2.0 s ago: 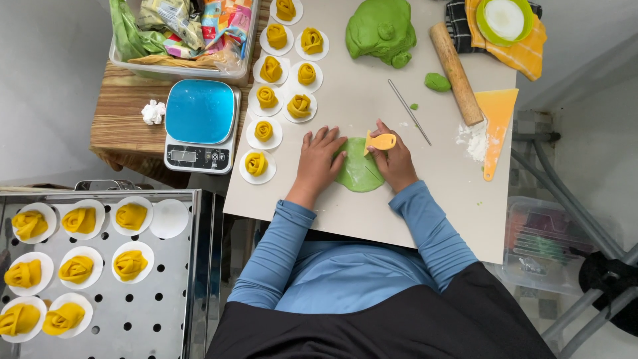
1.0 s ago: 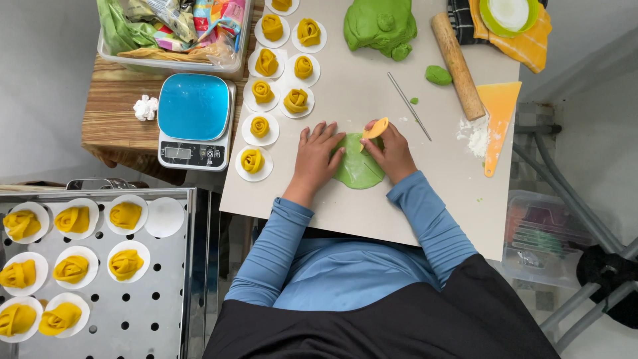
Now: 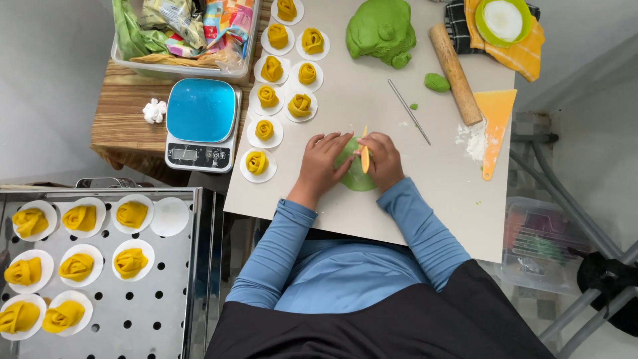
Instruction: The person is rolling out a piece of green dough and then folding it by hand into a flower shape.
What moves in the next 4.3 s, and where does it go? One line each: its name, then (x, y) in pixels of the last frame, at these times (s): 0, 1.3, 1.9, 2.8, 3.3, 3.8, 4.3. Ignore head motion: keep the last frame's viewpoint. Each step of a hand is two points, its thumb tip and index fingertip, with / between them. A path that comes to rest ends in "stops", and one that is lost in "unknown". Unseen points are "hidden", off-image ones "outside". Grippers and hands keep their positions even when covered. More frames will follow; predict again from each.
small orange plastic scraper: (365, 154) (349, 142) (349, 143) (348, 144) (327, 145) (348, 156) (350, 157)
left hand: (355, 157)/(353, 133) (351, 148)/(345, 140) (353, 150)/(344, 144) (346, 150)/(342, 143) (331, 148)/(326, 145) (352, 166)/(349, 167) (354, 167)/(351, 169)
right hand: (354, 151)/(359, 139) (392, 138)/(409, 122) (391, 138)/(405, 123) (386, 141)/(398, 125) (389, 139)/(404, 124) stops

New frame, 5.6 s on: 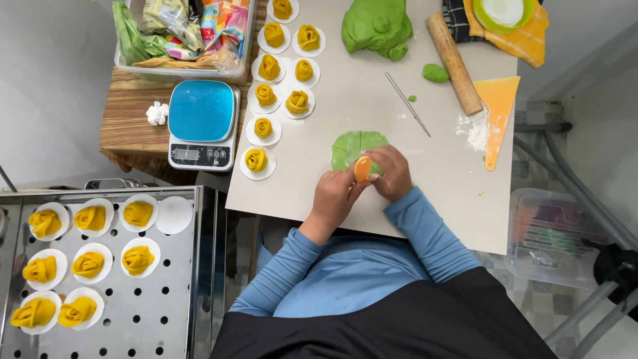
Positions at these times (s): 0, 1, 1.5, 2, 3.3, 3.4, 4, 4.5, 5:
small orange plastic scraper: (362, 170) (386, 146) (379, 151) (381, 162) (376, 151) (380, 147) (375, 143) (384, 142) (407, 110)
left hand: (368, 180)/(360, 164) (333, 143)/(333, 134) (334, 144)/(334, 135) (334, 145)/(334, 135) (334, 144)/(334, 135) (334, 144)/(335, 134) (333, 143)/(334, 134) (336, 145)/(337, 135) (338, 146)/(340, 136)
right hand: (370, 182)/(362, 152) (377, 154)/(382, 160) (372, 157)/(381, 165) (373, 164)/(373, 165) (370, 151)/(374, 150) (376, 146)/(379, 149) (361, 141)/(363, 130) (373, 140)/(382, 114) (400, 126)/(412, 104)

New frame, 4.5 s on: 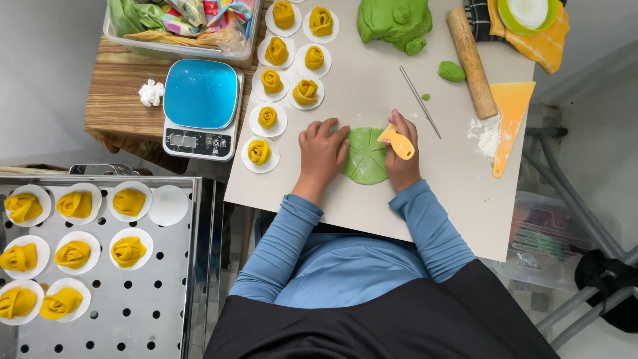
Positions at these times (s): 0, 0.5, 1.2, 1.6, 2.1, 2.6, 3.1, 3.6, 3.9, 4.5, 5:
small orange plastic scraper: (397, 142) (424, 110) (399, 107) (397, 107) (395, 107) (398, 108) (399, 107) (401, 104) (407, 104) stops
left hand: (345, 141)/(346, 130) (347, 142)/(349, 131) (358, 136)/(358, 128) (359, 135)/(362, 127) (330, 118)/(338, 110) (338, 118)/(347, 117) (347, 121)/(350, 121) (350, 125)/(351, 122) (350, 125)/(352, 122) (361, 136)/(364, 127) (365, 143)/(366, 140)
right hand: (386, 139)/(397, 112) (414, 126)/(430, 105) (405, 122)/(408, 108) (400, 122)/(402, 106) (404, 120)/(398, 112) (398, 122)/(400, 124) (379, 134)/(383, 131) (378, 134)/(383, 133) (378, 133)/(384, 133) (375, 136)/(380, 138) (379, 144)/(385, 134)

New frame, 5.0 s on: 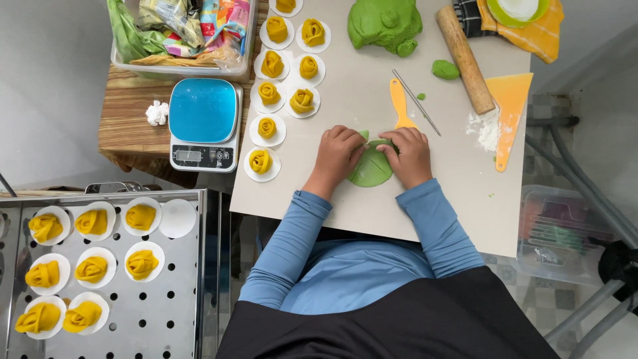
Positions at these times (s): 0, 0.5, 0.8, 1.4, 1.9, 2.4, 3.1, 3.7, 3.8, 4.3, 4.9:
left hand: (362, 146)/(364, 143) (367, 151)/(367, 135) (363, 146)/(363, 140) (353, 156)/(356, 154) (361, 162)/(359, 156) stops
right hand: (376, 146)/(382, 136) (374, 146)/(379, 146) (373, 147)/(376, 143) (371, 146)/(372, 144) (372, 145)/(372, 143) (374, 157)/(372, 150) (372, 162)/(375, 145) (368, 164)/(372, 154) (367, 164)/(372, 155) (369, 156)/(378, 156) (369, 159)/(381, 149)

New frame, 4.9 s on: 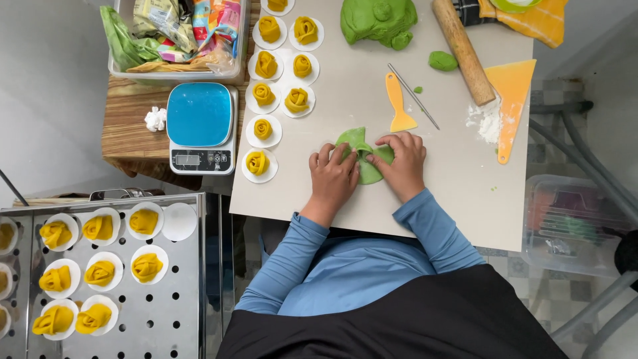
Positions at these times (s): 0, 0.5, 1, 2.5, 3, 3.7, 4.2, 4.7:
right hand: (367, 156)/(378, 146) (371, 152)/(380, 147) (372, 152)/(378, 149) (368, 148)/(366, 145) stops

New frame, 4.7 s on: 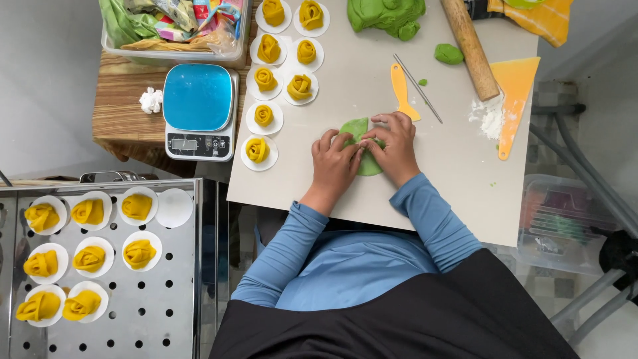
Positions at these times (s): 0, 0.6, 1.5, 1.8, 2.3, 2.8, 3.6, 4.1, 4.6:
left hand: (359, 150)/(358, 149) (362, 161)/(361, 149) (363, 166)/(359, 150) (362, 166)/(360, 149) (362, 165)/(359, 152) stops
right hand: (358, 142)/(365, 139) (359, 132)/(366, 136) (374, 154)/(369, 145) (370, 157)/(364, 146) (366, 161)/(361, 150) (362, 161)/(360, 141) (383, 143)/(384, 121) (379, 148)/(374, 131) (381, 144)/(378, 130)

